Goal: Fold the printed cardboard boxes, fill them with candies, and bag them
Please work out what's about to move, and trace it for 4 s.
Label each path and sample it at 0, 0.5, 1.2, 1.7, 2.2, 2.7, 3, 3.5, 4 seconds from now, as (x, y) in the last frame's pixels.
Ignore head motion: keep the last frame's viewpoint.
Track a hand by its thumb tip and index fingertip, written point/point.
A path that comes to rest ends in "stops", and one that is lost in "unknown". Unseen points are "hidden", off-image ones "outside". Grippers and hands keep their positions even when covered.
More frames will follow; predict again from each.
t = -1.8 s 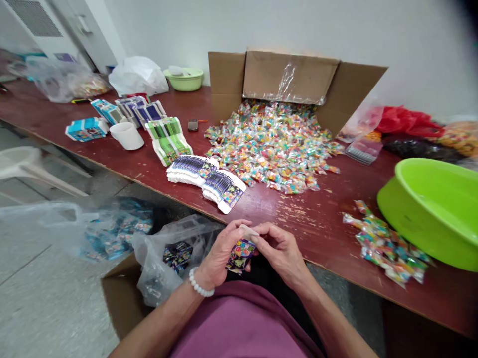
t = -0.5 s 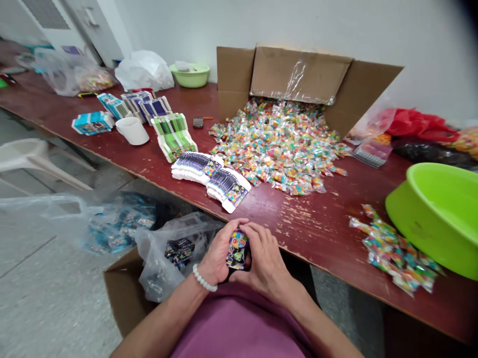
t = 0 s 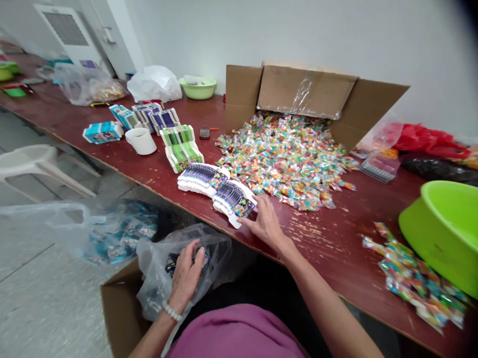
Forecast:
dark printed candy box: (243, 209) (242, 214) (253, 234) (263, 235) (270, 251) (270, 244) (272, 251) (270, 267) (269, 267)
left hand: (203, 247)/(203, 242) (236, 227)/(233, 230) (265, 229)/(267, 240) (267, 223)/(266, 229) (288, 263)/(285, 264) (298, 266)/(283, 259) (282, 257)/(275, 240) (271, 251)/(268, 241) (268, 240)/(273, 242)
right hand: (238, 219)/(249, 198) (240, 215)/(251, 204) (265, 219)/(270, 221) (285, 227)/(291, 231) (280, 236)/(286, 242) (277, 242)/(287, 232) (280, 239)/(281, 251) (279, 241)/(277, 245) (281, 244)/(274, 246)

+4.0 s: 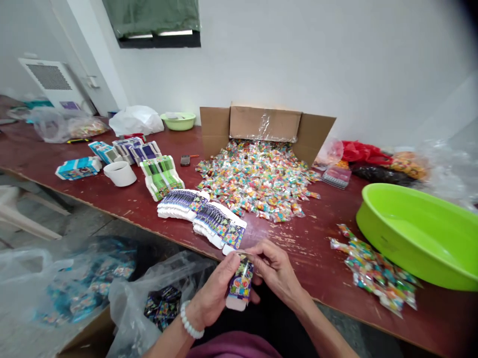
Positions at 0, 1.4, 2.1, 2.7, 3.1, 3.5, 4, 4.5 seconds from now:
dark printed candy box: (240, 280) (222, 319) (240, 292) (235, 293) stops
small clear candy packet: hidden (270, 212) (251, 260) (240, 270) hidden hidden hidden hidden
left hand: (240, 255)/(247, 257) (226, 319)/(221, 311) (248, 297)/(254, 271) (236, 257)/(250, 274) (235, 255)/(249, 273) (240, 266)/(247, 274) (234, 256)/(244, 272) (239, 262)/(252, 262)
right hand: (251, 256)/(246, 260) (263, 218)/(258, 218) (253, 260)/(255, 252) (249, 277)/(245, 278) (244, 274)/(236, 280) (246, 274)/(241, 268) (245, 280)/(240, 280) (241, 277)/(244, 277)

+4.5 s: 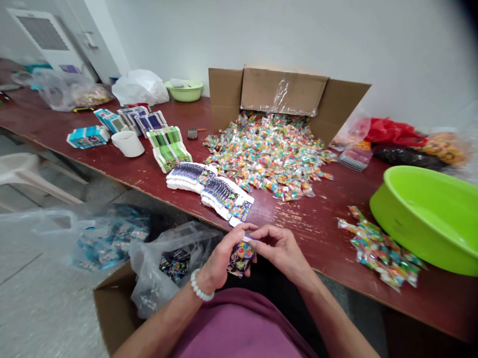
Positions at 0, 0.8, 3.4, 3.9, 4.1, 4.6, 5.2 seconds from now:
dark printed candy box: (240, 257) (230, 255) hidden hidden hidden hidden hidden
dark printed candy box: (240, 209) (240, 209) hidden hidden (238, 243) (230, 246) (233, 255)
left hand: (246, 230)/(258, 231) (231, 228)/(238, 232) unknown
right hand: (248, 243)/(250, 243) (234, 264)/(227, 230) unknown

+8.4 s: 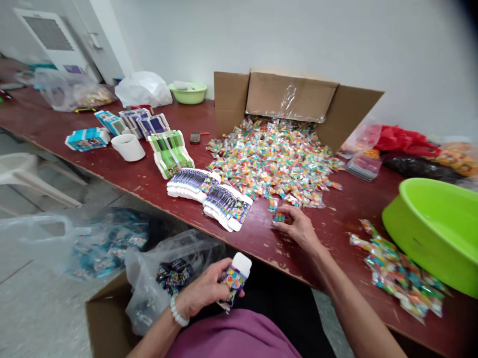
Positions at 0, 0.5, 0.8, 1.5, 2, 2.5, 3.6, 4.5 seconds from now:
dark printed candy box: (234, 282) (240, 275) (244, 270) (232, 282) (228, 280) (229, 286) hidden hidden
small clear candy packet: (280, 217) (276, 222) (252, 252) hidden hidden hidden hidden hidden
left hand: (232, 300)/(243, 280) (256, 270)/(251, 263) (256, 280)/(256, 261) (241, 258)/(247, 261) (235, 252)/(241, 257) (228, 247)/(248, 268) (176, 259)/(178, 253) (244, 217)/(238, 216)
right hand: (275, 222)/(277, 211) (276, 217)/(276, 212) (254, 248)/(254, 245) (240, 268)/(241, 265) (239, 263)/(236, 262) (239, 265)/(231, 267) (276, 234)/(283, 215) (278, 228)/(285, 213)

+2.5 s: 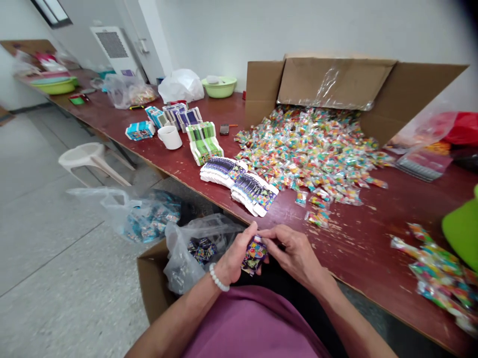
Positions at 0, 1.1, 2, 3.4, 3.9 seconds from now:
dark printed candy box: (265, 199) (265, 199) (267, 197) (278, 230) (284, 240)
left hand: (255, 223)/(272, 245) (207, 230)/(208, 226) (270, 202)/(264, 200) (287, 252)/(287, 244) (299, 276)/(294, 244)
right hand: (265, 239)/(257, 240) (301, 220)/(310, 203) (304, 214)/(314, 201) (260, 237)/(266, 217) (279, 238)/(272, 213)

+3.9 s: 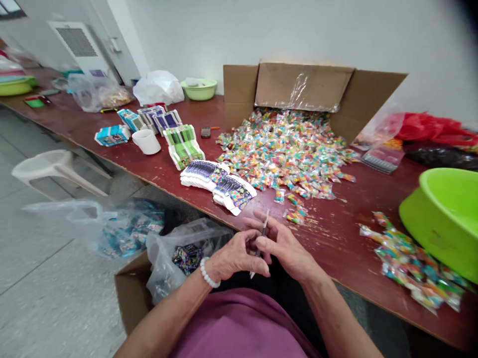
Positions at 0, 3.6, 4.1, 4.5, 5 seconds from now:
dark printed candy box: (261, 242) hidden hidden (232, 240) (237, 236)

